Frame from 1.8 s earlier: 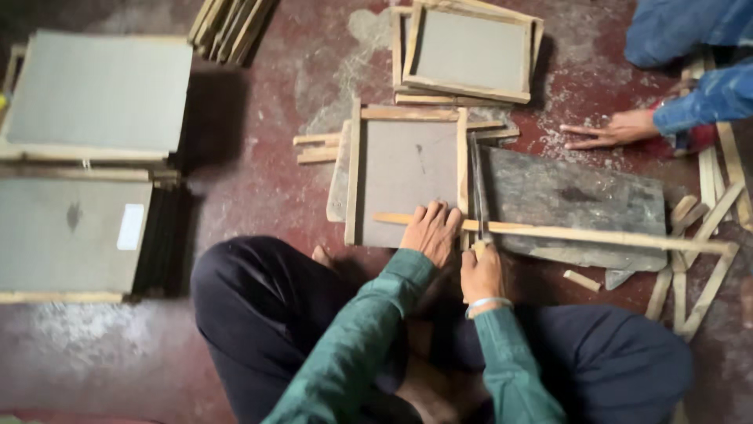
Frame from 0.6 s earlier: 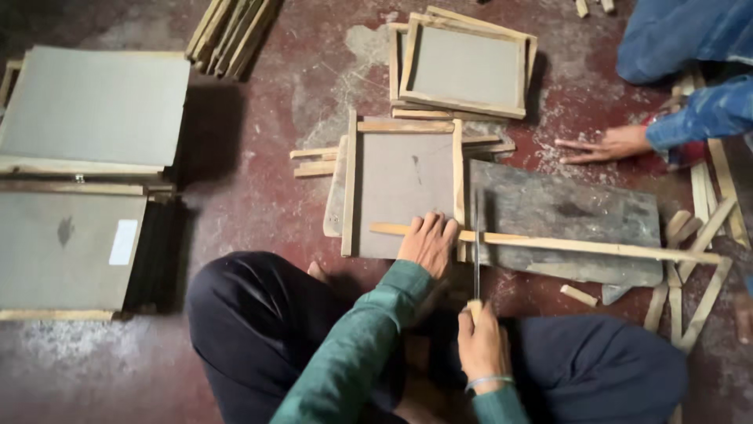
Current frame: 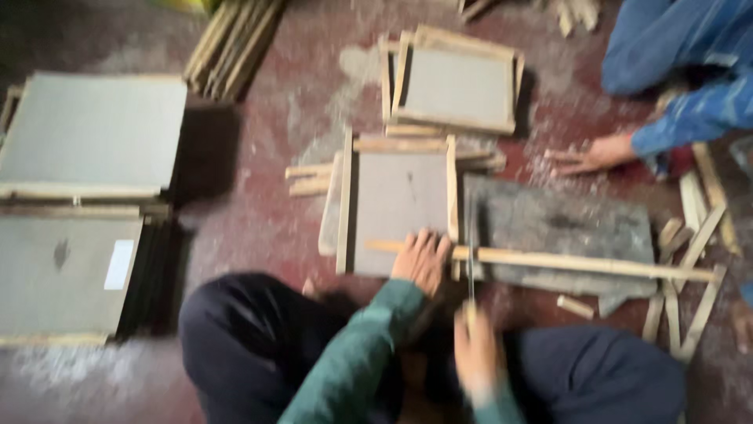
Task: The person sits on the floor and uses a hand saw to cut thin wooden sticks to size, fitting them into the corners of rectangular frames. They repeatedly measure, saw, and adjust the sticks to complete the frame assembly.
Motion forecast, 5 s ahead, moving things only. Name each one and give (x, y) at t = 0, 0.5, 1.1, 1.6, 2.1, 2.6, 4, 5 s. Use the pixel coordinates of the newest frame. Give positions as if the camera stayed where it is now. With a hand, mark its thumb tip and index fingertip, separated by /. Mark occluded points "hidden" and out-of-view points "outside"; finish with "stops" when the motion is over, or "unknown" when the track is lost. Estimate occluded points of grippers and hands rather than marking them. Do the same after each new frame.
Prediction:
hand saw with wooden handle: (472, 265) (472, 244) (473, 257) (469, 254) (473, 243) (468, 234) (469, 252) (468, 219)
left hand: (441, 256)/(447, 231) (440, 266)/(444, 245) (443, 268)/(447, 247) (441, 269)/(443, 252) (444, 262)/(449, 243) (456, 270)/(445, 245) (441, 254)/(443, 235) (444, 256)/(442, 240)
right hand: (460, 311)/(468, 307) (457, 301)/(466, 299) (461, 309)/(475, 297) (456, 309)/(464, 306) (460, 295)/(467, 299) (460, 293)/(469, 292) (462, 300)/(468, 301) (460, 283)/(468, 287)

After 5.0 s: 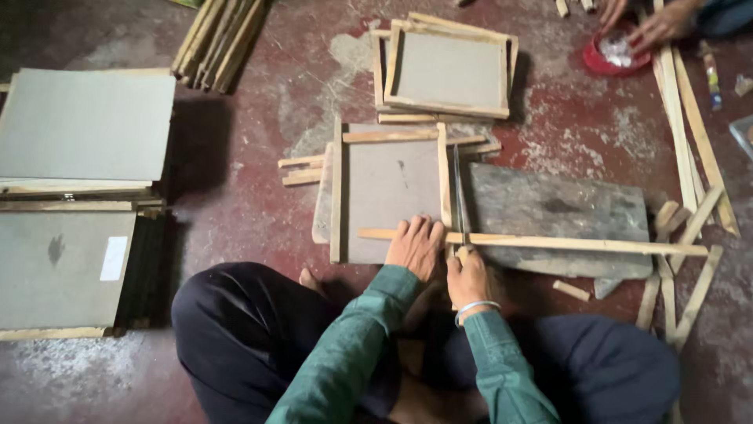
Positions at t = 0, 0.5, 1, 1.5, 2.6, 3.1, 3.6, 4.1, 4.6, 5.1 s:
hand saw with wooden handle: (461, 212) (460, 260) (459, 221) (455, 246) (464, 238) (460, 235) (461, 216) (456, 285) (462, 224) (462, 223)
long thin wooden stick: (544, 243) (539, 247) (536, 242) (536, 250) (543, 252) (541, 243) (537, 243) (538, 272) (540, 252) (538, 249)
right hand: (453, 277)/(461, 280) (450, 297)/(458, 296) (450, 278)/(455, 279) (445, 294)/(452, 291) (449, 288)/(455, 287) (448, 288)/(454, 287) (448, 278)/(454, 280) (445, 289)/(451, 286) (450, 284)/(454, 294) (452, 268)/(457, 273)

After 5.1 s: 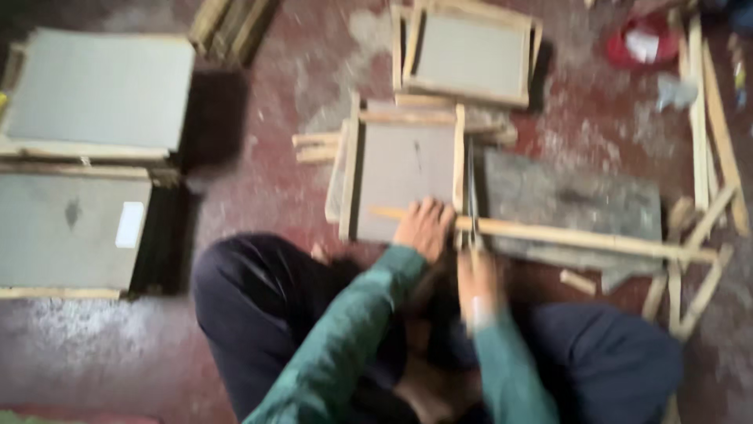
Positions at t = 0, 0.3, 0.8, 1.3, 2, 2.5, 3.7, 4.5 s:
hand saw with wooden handle: (474, 210) (472, 210) (470, 214) (473, 233) (464, 259) (460, 260) (468, 249) (462, 213)
long thin wooden stick: (553, 236) (550, 234) (552, 229) (551, 244) (548, 256) (553, 243) (558, 241) (548, 230)
left hand: (444, 234)/(450, 210) (441, 233)/(444, 218) (452, 247)/(443, 224) (447, 238)/(445, 221) (437, 247)/(441, 217) (436, 241)/(443, 217) (441, 239)/(443, 224) (435, 239)/(435, 219)
right hand: (463, 255)/(468, 259) (458, 277)/(463, 276) (453, 264)/(467, 258) (461, 285)/(476, 276) (454, 289)/(470, 274) (447, 313)/(466, 297) (452, 308)/(469, 294) (452, 275)/(463, 264)

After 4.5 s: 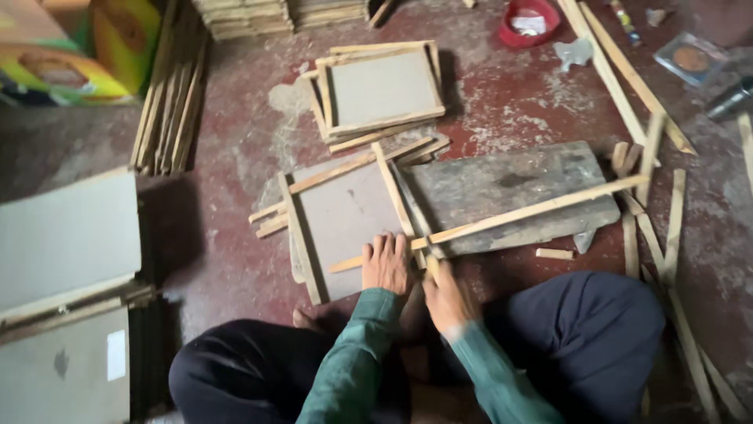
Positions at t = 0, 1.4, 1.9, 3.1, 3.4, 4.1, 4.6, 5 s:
hand saw with wooden handle: (421, 230) (434, 248) (421, 214) (441, 264) (437, 262) (431, 252) (434, 256) (439, 270)
right hand: (431, 290)/(439, 276) (439, 298)/(451, 280) (435, 286)/(442, 275) (444, 305)/(451, 283) (445, 309)/(455, 288) (435, 292)/(447, 277) (430, 304)/(442, 291) (442, 315)/(451, 304)

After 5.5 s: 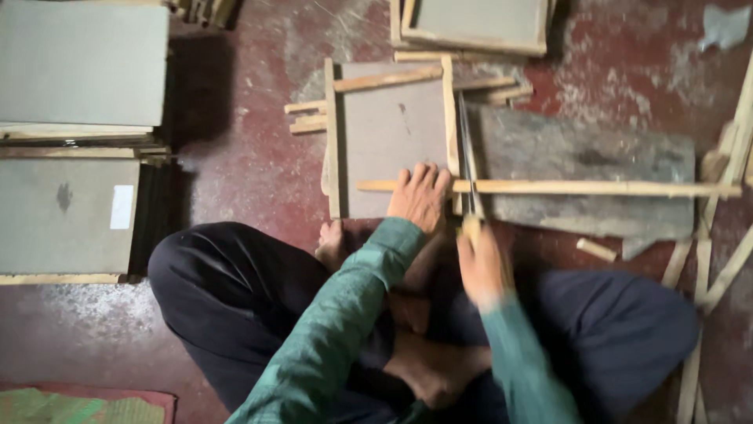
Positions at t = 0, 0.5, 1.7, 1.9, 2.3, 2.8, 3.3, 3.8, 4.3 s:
hand saw with wooden handle: (471, 183) (468, 215) (464, 228) (467, 175) (463, 229) (462, 206) (461, 212) (463, 210) (485, 201)
long thin wooden stick: (558, 187) (551, 199) (533, 201) (540, 187) (537, 210) (529, 175) (532, 223) (534, 189) (589, 198)
left hand: (437, 201)/(442, 175) (435, 194)/(442, 163) (429, 196)/(432, 178) (430, 204)/(433, 183) (427, 201)/(436, 169) (424, 208)/(427, 188) (424, 214)/(432, 182) (426, 192)/(432, 168) (426, 202)/(433, 176)
right hand: (462, 246)/(474, 243) (459, 248)/(471, 233) (453, 262)/(467, 247) (453, 246)/(463, 241) (452, 260)/(467, 246) (454, 271)/(463, 276) (446, 237)/(458, 242) (450, 255)/(458, 249) (472, 258)/(477, 271)

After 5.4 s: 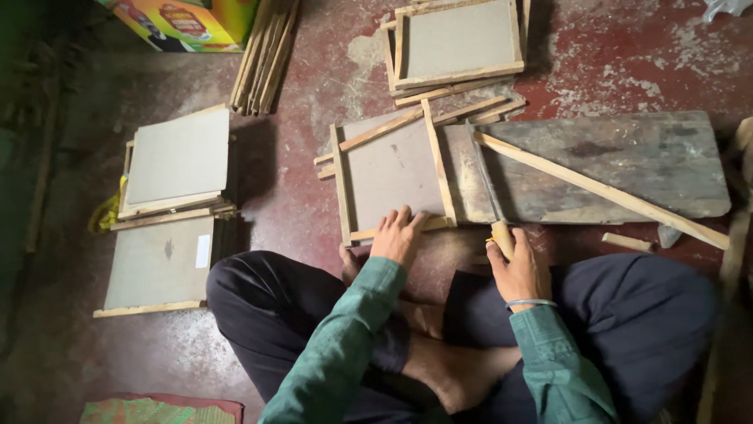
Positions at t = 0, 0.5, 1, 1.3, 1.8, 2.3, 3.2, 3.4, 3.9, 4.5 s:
hand saw with wooden handle: (491, 194) (495, 194) (472, 176) (467, 193) stops
short wooden stick: (402, 228) (401, 233) (406, 231) (404, 230) (398, 228) (404, 231) (400, 231) (400, 231) (400, 231) (385, 254)
wooden frame with grey board: (392, 174) (388, 177) (394, 175) (398, 175) (392, 172) (397, 177) (400, 181) (399, 181) (399, 182) (404, 199)
short wooden stick: (381, 130) (381, 130) (381, 130) (381, 130) (381, 130) (363, 131) (363, 121) (362, 120) (370, 117) (407, 131)
left hand: (414, 234)/(426, 214) (410, 235)/(418, 219) (410, 239)/(418, 225) (373, 237)/(372, 219) (348, 244)/(351, 235) (358, 242)/(353, 235) (350, 242)/(352, 233) (350, 244)/(353, 233) (349, 245)/(346, 229) (251, 259)/(236, 235)
right hand: (489, 241)/(507, 229) (491, 236)/(508, 225) (452, 231)/(456, 202) (437, 230)/(435, 215) (429, 228)/(427, 214) (366, 134)/(349, 106) (363, 119)/(369, 111) (359, 120)/(364, 110) (431, 165)/(443, 149) (443, 212)/(456, 201)

